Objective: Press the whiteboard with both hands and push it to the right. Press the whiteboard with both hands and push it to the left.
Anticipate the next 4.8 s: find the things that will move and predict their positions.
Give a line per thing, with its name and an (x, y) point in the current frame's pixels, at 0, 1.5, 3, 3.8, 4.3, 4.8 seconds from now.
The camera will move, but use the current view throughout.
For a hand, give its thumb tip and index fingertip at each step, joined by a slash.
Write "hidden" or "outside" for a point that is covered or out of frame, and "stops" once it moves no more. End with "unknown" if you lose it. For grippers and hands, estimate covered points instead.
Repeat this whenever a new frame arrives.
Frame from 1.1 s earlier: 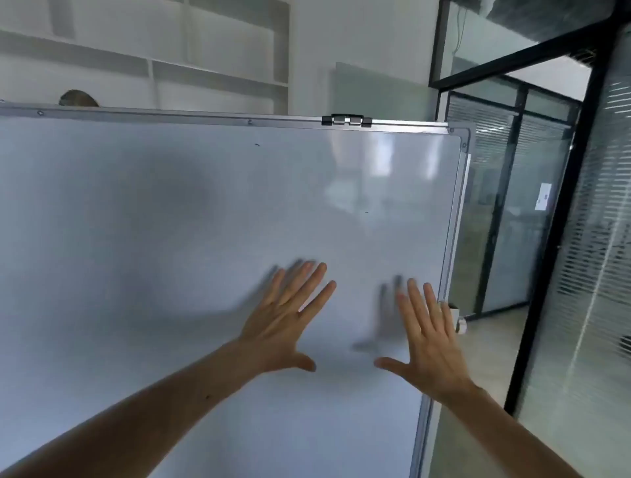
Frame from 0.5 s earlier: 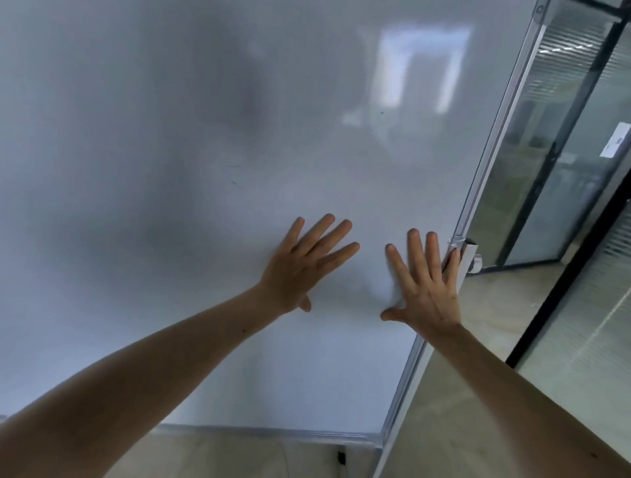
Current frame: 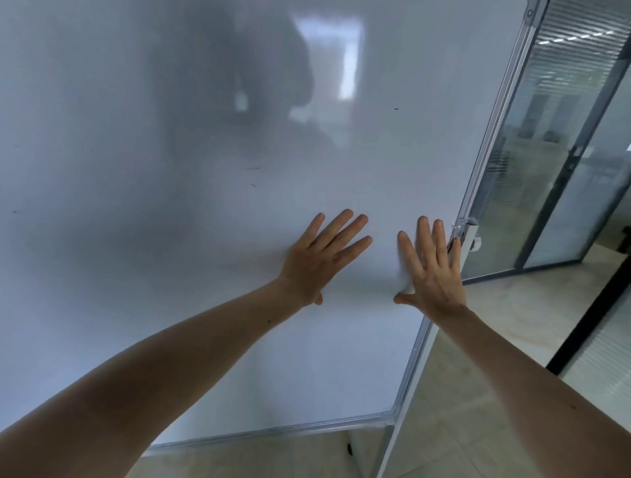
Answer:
large rolling whiteboard: (197, 217) (172, 176) (6, 177) outside (9, 153) (42, 148)
left hand: (311, 304)/(357, 230) (259, 211)/(281, 167) outside outside outside outside
right hand: (395, 311)/(403, 230) (306, 215)/(309, 170) outside outside outside (20, 209)/outside

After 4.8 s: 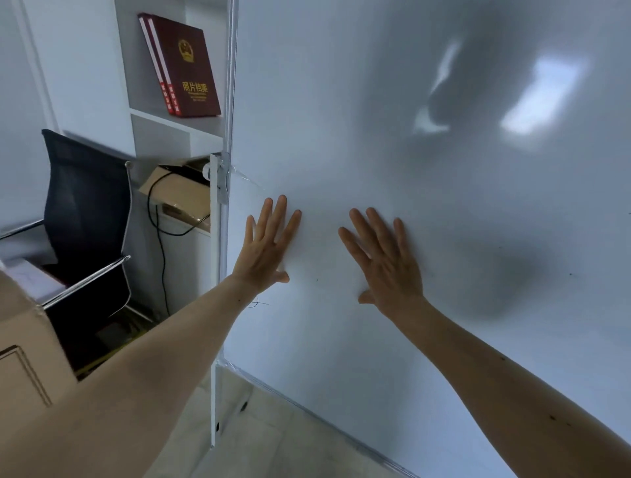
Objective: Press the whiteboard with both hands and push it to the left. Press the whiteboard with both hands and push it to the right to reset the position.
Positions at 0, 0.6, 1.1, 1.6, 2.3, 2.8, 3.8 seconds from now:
large rolling whiteboard: (444, 227) (473, 225) (520, 254) (557, 283) outside outside (588, 263)
left hand: (287, 287)/(294, 209) (309, 281)/(321, 207) (384, 305)/(425, 224) (630, 436)/outside outside outside outside
right hand: (365, 301)/(350, 225) (392, 296)/(384, 226) (480, 346)/(498, 257) outside outside outside outside

